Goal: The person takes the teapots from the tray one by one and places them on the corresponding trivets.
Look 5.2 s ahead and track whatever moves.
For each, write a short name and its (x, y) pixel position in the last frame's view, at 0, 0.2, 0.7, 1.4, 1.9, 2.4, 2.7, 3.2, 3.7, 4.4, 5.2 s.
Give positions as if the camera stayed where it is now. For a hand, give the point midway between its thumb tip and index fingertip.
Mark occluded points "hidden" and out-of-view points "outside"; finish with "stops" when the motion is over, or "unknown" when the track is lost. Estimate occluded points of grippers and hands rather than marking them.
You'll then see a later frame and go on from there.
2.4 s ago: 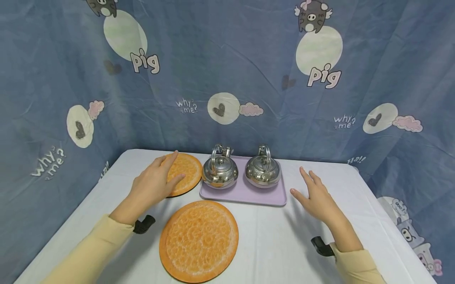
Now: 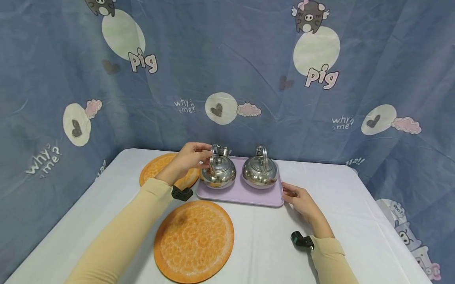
shiny steel teapot: (218, 171) (218, 171) (219, 172) (215, 169) (207, 164) (197, 161) (190, 160) (180, 161) (170, 163) stops
left hand: (207, 149) (207, 149) (208, 148) (204, 146) (194, 140) (185, 137) (178, 136) (165, 137) (155, 139) stops

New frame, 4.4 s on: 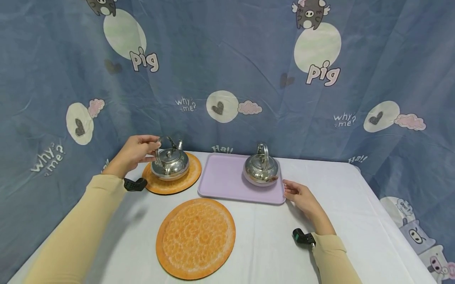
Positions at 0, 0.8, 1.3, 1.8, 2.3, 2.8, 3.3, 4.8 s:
left hand: (155, 140) (157, 140) (157, 136) (172, 128) (212, 134) (245, 146) (258, 148) (259, 148)

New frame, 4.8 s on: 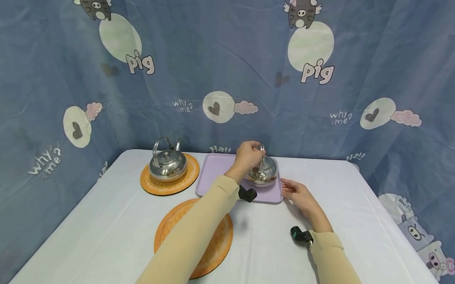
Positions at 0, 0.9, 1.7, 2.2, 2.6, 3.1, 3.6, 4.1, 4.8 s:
shiny steel teapot: (261, 170) (260, 171) (259, 170) (258, 169) (254, 167) (247, 169) (239, 171) (229, 174) (215, 178)
left hand: (255, 147) (256, 150) (254, 148) (252, 146) (247, 145) (241, 146) (234, 148) (222, 150) (205, 155)

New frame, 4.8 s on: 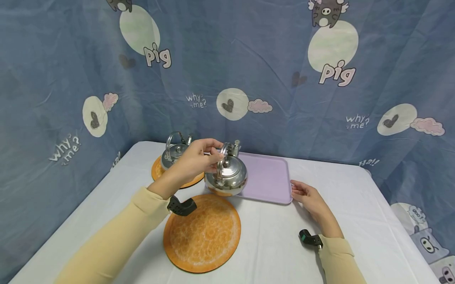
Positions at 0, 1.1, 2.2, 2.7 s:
shiny steel teapot: (226, 175) (213, 197) (202, 217) (202, 218)
left hand: (218, 152) (203, 174) (193, 195) (194, 195)

